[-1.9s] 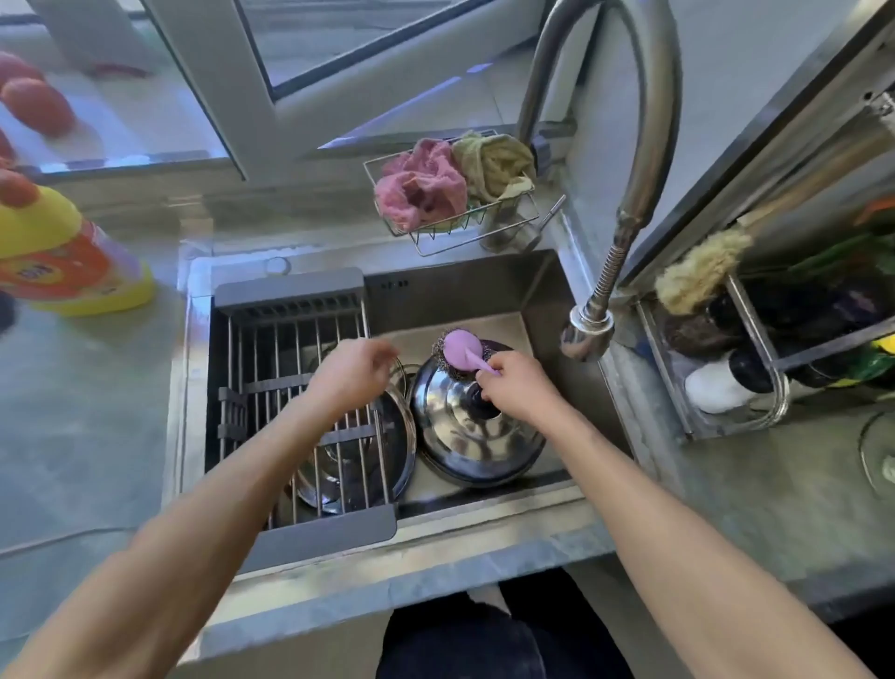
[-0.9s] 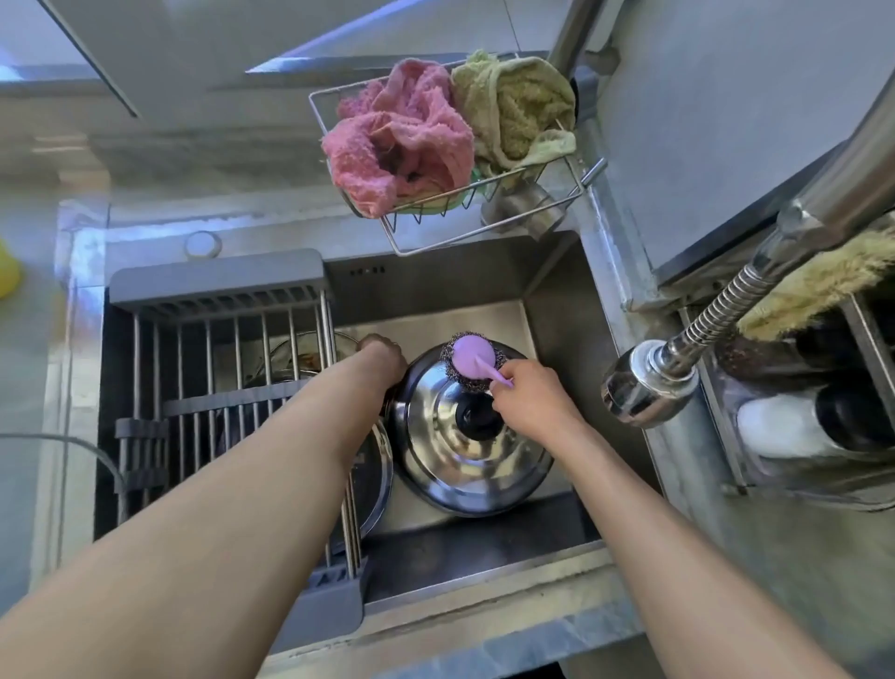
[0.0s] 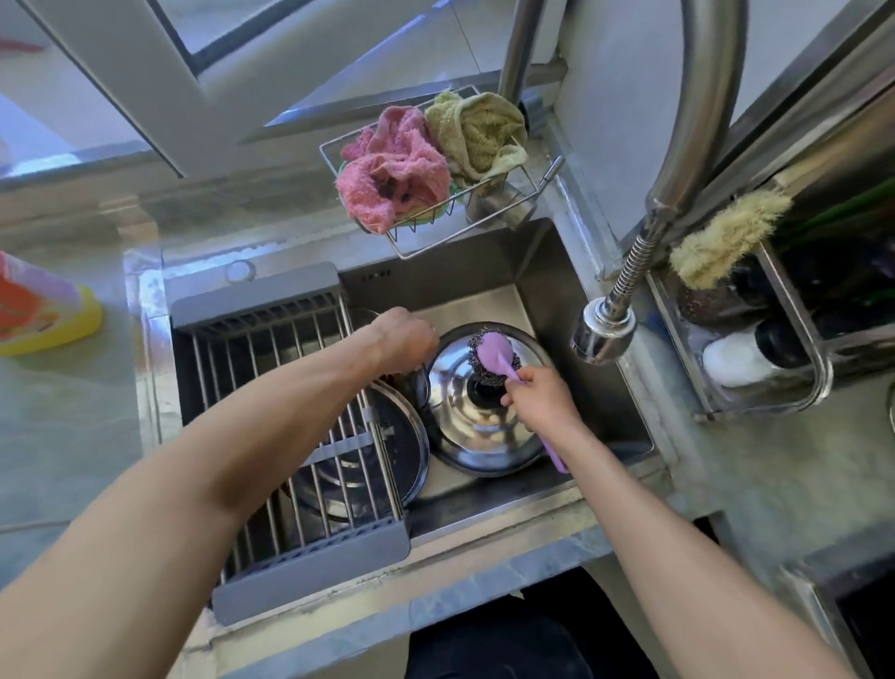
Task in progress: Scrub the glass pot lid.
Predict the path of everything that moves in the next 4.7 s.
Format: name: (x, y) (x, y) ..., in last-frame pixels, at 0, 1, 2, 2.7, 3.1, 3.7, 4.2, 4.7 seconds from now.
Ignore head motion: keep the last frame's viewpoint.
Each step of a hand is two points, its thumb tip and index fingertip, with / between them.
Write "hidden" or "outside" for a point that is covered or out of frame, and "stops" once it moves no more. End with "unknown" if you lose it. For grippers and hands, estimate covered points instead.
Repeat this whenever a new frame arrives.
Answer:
glass pot lid with black knob: (361, 322) (472, 381) (462, 413) (462, 367) (462, 360) (460, 362) (456, 368) (479, 373)
purple-handled steel wool scrubber: (503, 363) (655, 438) (464, 294) (527, 254) (520, 251) (514, 253) (508, 253) (498, 271)
steel gooseneck faucet spout: (702, 119) (634, 81) (407, 52) (412, 62) stops
metal faucet lever: (548, 175) (548, 175) (548, 175) (560, 183) (558, 187) (561, 191) (558, 189) (559, 197)
left hand: (413, 347)/(414, 356) (407, 357)/(420, 343) (387, 444)/(387, 432) (377, 382)/(386, 371) (379, 381)/(382, 366) (375, 387)/(381, 374) (372, 394)/(379, 381) (392, 384)/(404, 368)
right hand: (514, 385)/(503, 394) (608, 343)/(597, 367) (458, 289)/(478, 321) (544, 245)/(542, 233) (539, 235)/(534, 229) (541, 233)/(532, 233) (543, 227)/(532, 224) (515, 281)/(505, 284)

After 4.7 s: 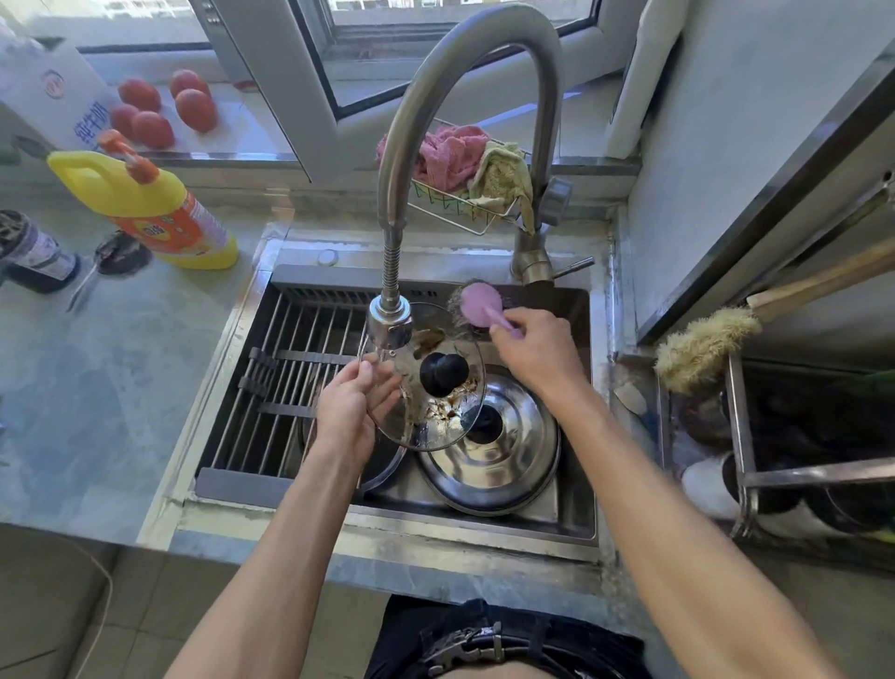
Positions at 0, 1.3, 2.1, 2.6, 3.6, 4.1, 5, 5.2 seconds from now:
glass pot lid with black knob: (427, 379) (411, 388) (404, 362) (406, 370) (437, 380) (428, 385) (414, 366) (424, 371)
purple-handled steel wool scrubber: (487, 309) (374, 335) (475, 326) (491, 354) (478, 312) (451, 344) (466, 339) (436, 325)
left hand: (369, 365)/(382, 357) (363, 363)/(373, 351) (349, 377)/(352, 365) (348, 394)/(348, 380) (424, 379)/(405, 387) (410, 357)/(412, 392) (395, 425)/(375, 365) (397, 422)/(385, 360)
right hand: (496, 322)/(493, 324) (416, 335)/(418, 343) (471, 348)/(479, 348) (469, 367)/(476, 370) (462, 360)/(481, 329) (458, 391)/(466, 372) (490, 358)/(478, 346) (455, 341)/(440, 325)

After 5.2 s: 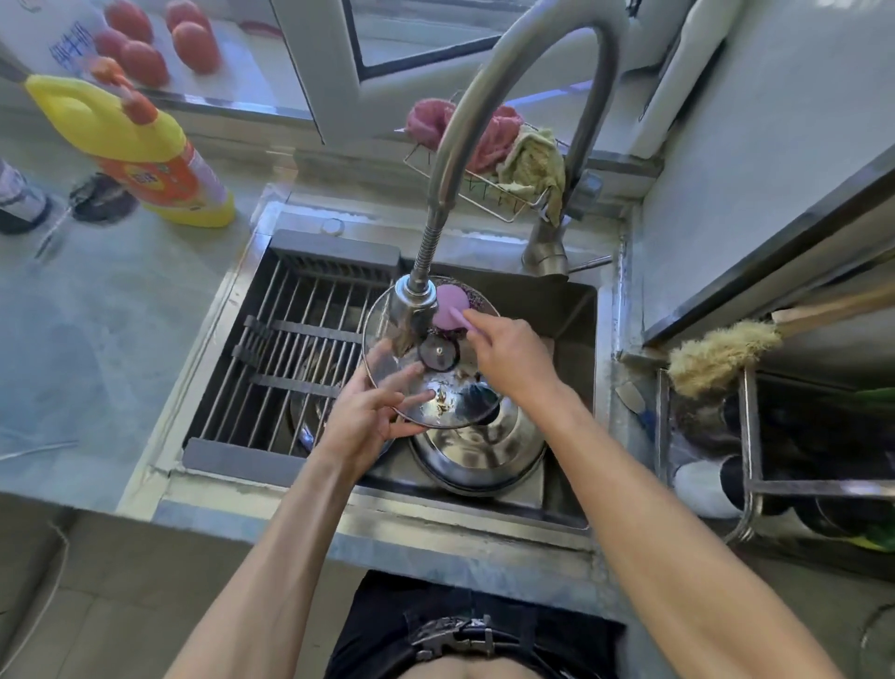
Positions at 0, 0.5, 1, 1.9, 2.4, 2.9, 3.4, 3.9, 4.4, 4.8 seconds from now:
glass pot lid with black knob: (436, 356) (416, 342) (443, 340) (444, 337) (441, 336) (429, 337) (434, 363) (428, 361) (438, 356) (430, 350)
purple-handled steel wool scrubber: (453, 311) (450, 333) (534, 316) (538, 291) (535, 292) (525, 286) (432, 332) (427, 340) (427, 347) (432, 376)
left hand: (407, 406)/(396, 342) (387, 379)/(380, 335) (409, 372)/(410, 327) (408, 375)/(402, 333) (409, 374)/(402, 333) (399, 376)/(391, 335) (407, 400)/(405, 346) (401, 394)/(400, 342) (407, 390)/(411, 343) (400, 379)/(395, 341)
right hand: (472, 329)/(457, 311) (475, 324)/(488, 355) (552, 289)/(573, 273) (581, 278)/(574, 278) (579, 281)/(574, 279) (548, 281)/(566, 271) (451, 343)/(440, 340) (454, 357)/(437, 347) (454, 366)/(435, 356) (466, 394)/(439, 380)

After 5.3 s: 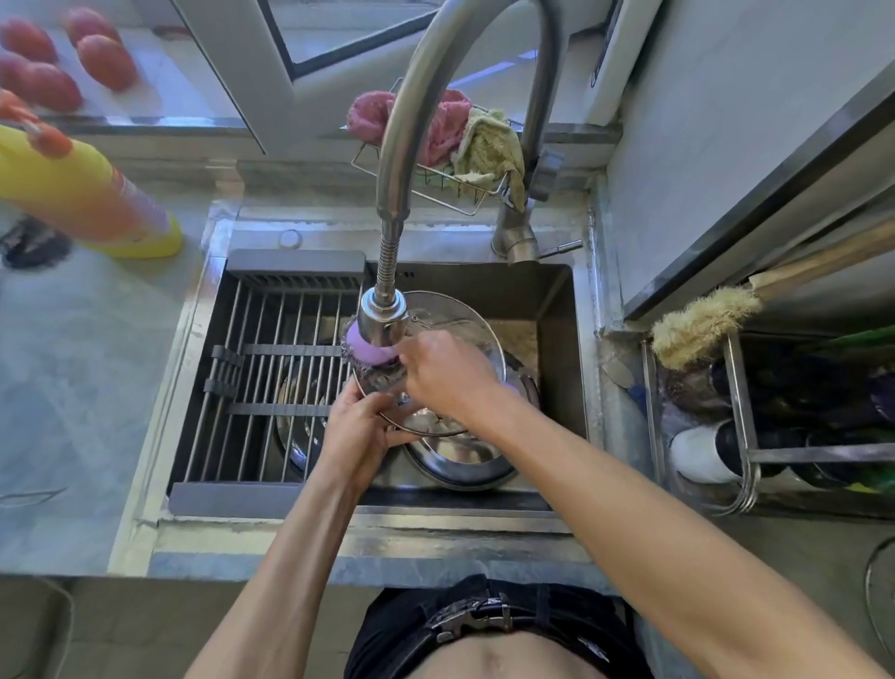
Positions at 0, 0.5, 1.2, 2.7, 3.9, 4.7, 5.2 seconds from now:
glass pot lid with black knob: (431, 353) (404, 362) (427, 366) (394, 360) (389, 366) (409, 371) (411, 374)
purple-handled steel wool scrubber: (375, 344) (419, 395) (399, 369) (424, 392) (435, 374) (452, 344) (505, 381)
left hand: (400, 400)/(403, 367) (375, 382)/(365, 356) (377, 381)/(394, 371) (368, 378)/(355, 353) (370, 386)/(357, 360) (370, 390)/(365, 368) (352, 393)/(369, 378)
right hand: (414, 359)/(394, 354) (453, 410)/(425, 402) (433, 384)/(417, 383) (461, 408)/(447, 414) (463, 388)/(449, 396) (469, 364)/(459, 364) (476, 398)/(477, 391)

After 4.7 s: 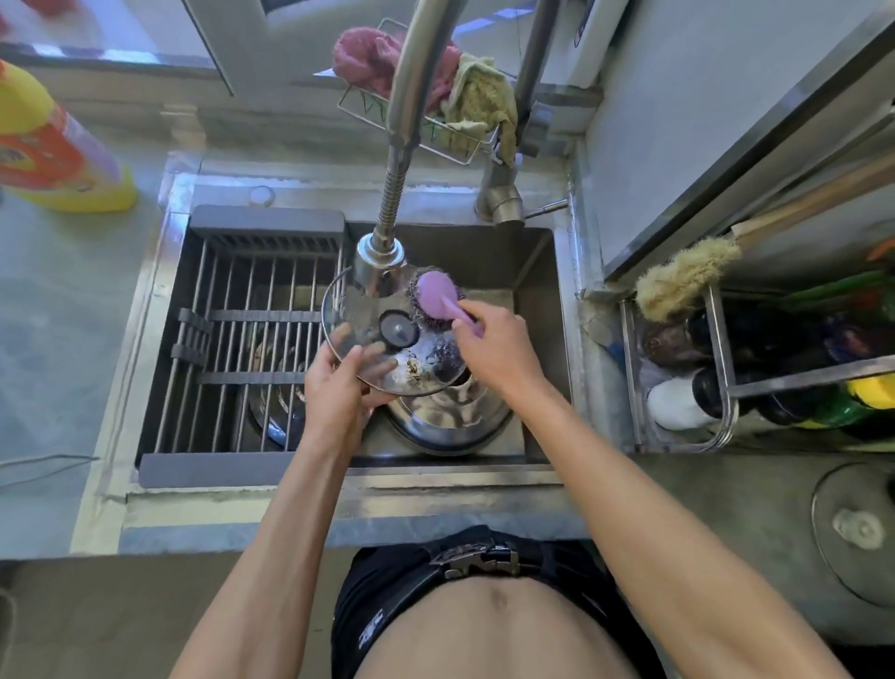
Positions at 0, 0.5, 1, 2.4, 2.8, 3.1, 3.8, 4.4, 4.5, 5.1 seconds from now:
glass pot lid with black knob: (399, 329) (401, 331) (417, 324) (389, 335) (377, 324) (362, 313) (378, 318) (402, 341) (409, 356) (363, 333)
purple-handled steel wool scrubber: (443, 300) (495, 337) (504, 347) (493, 323) (418, 355) (426, 342) (405, 353) (458, 298) (437, 286) (427, 346)
left hand: (359, 348)/(352, 326) (341, 350)/(357, 337) (414, 327)/(433, 319) (327, 343)/(344, 334) (338, 341)/(346, 323) (322, 339)/(332, 318) (315, 347)/(335, 328) (337, 331)/(361, 330) (353, 327)/(376, 332) (299, 324)/(326, 319)
right hand: (462, 319)/(450, 321) (466, 355)/(467, 349) (478, 362)/(481, 354) (493, 334)/(485, 363) (428, 357)/(428, 376) (437, 349)/(443, 379) (431, 364)/(420, 361) (469, 308)/(472, 336) (449, 293)/(469, 324) (440, 354)/(448, 381)

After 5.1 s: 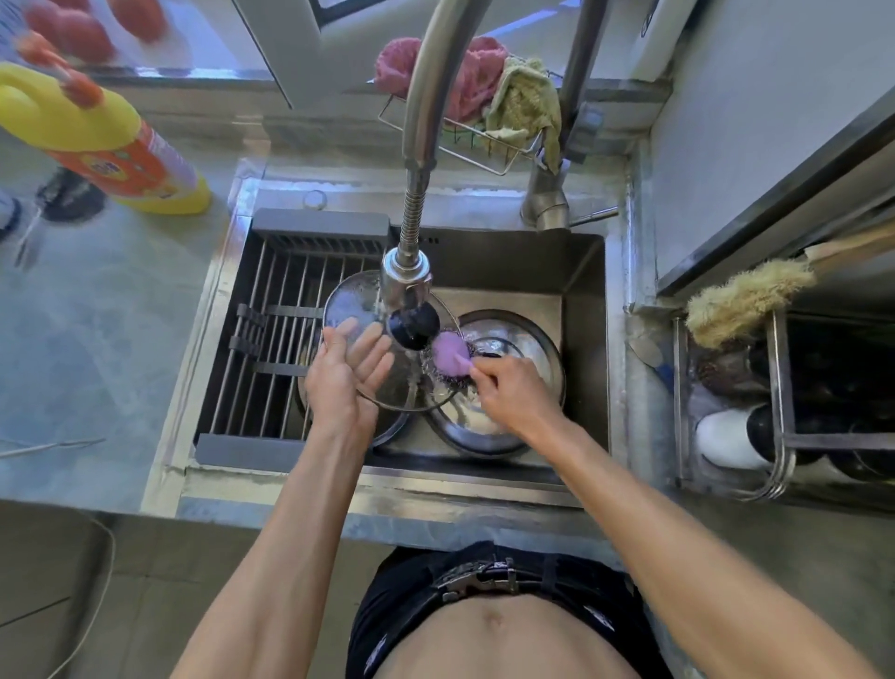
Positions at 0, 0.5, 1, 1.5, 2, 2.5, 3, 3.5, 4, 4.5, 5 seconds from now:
glass pot lid with black knob: (394, 340) (407, 359) (381, 343) (396, 343) (403, 352) (413, 331) (434, 356) (400, 339) (410, 345) (384, 346) (383, 336)
purple-handled steel wool scrubber: (456, 357) (385, 320) (440, 341) (385, 341) (445, 296) (420, 370) (481, 305) (395, 362) (474, 323) (442, 319) (432, 347)
left hand: (334, 329)/(360, 324) (371, 340)/(391, 338) (331, 352)/(347, 338) (351, 330)/(376, 330) (356, 356)/(372, 342) (374, 333)/(390, 324) (380, 344)/(403, 340) (361, 330)/(376, 329) (349, 336)/(376, 328) (353, 330)/(368, 323) (375, 329)/(400, 337)
right hand: (468, 366)/(475, 393) (410, 328)/(409, 330) (453, 346)/(473, 378) (415, 352)/(420, 362) (454, 300)/(464, 335) (443, 388)/(439, 403) (490, 316)/(505, 351) (423, 362)/(436, 377) (486, 333)/(503, 363) (455, 328)/(462, 357) (446, 348)/(452, 347)

